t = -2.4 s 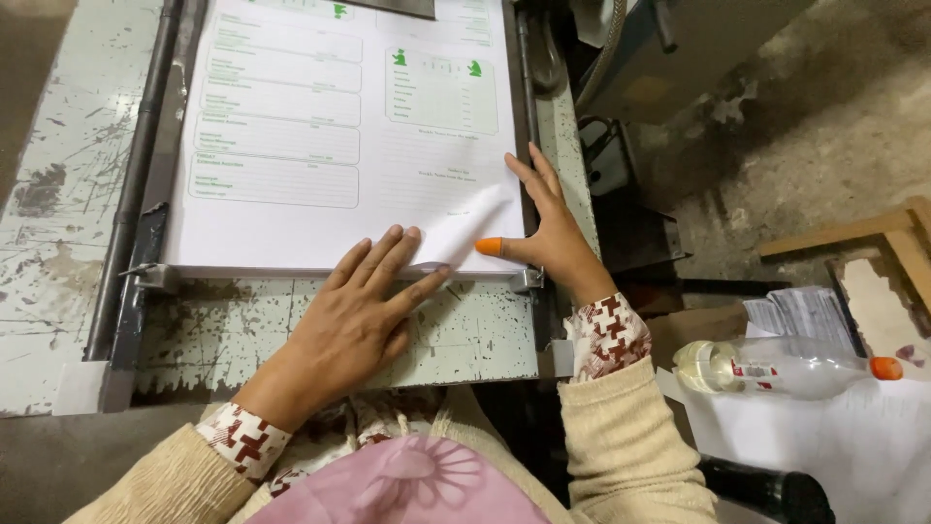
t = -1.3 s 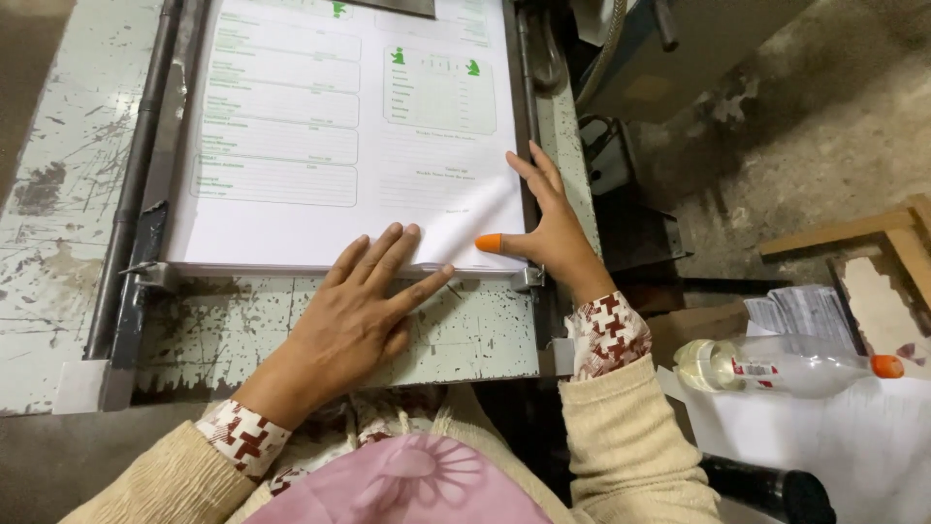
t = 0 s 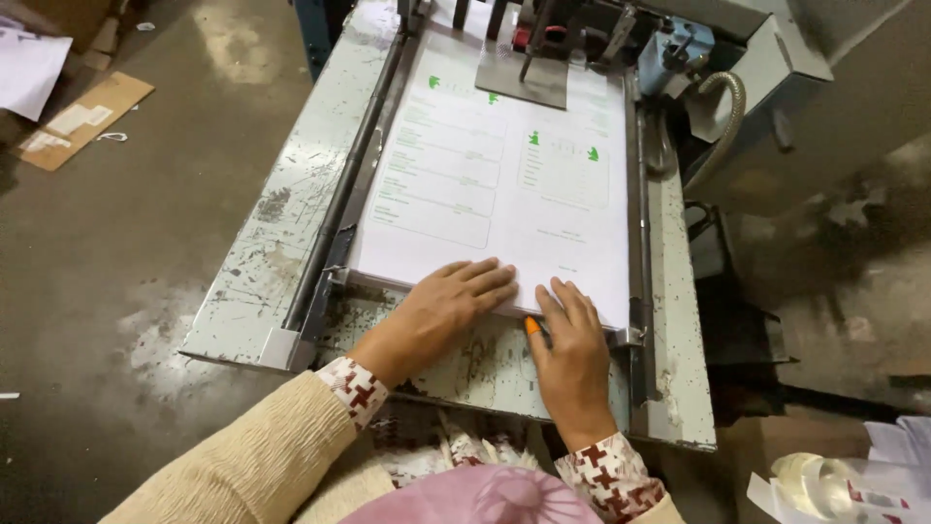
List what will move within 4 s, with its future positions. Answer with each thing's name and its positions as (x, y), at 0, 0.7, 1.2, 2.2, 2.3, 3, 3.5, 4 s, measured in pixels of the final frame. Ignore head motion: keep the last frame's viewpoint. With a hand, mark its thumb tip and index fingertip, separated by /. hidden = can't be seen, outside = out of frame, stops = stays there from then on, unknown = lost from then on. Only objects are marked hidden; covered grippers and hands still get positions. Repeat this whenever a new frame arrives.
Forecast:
left hand: (461, 308)/(517, 294) (414, 307)/(472, 276) (477, 331)/(523, 300) (517, 353)/(552, 315) (515, 354)/(551, 313) (516, 355)/(554, 313) (514, 355)/(554, 310) (519, 352)/(550, 304)
right hand: (530, 327)/(538, 293) (528, 322)/(536, 297) (528, 341)/(533, 302) (573, 306)/(629, 209) (574, 306)/(628, 210) (577, 302)/(619, 219) stops

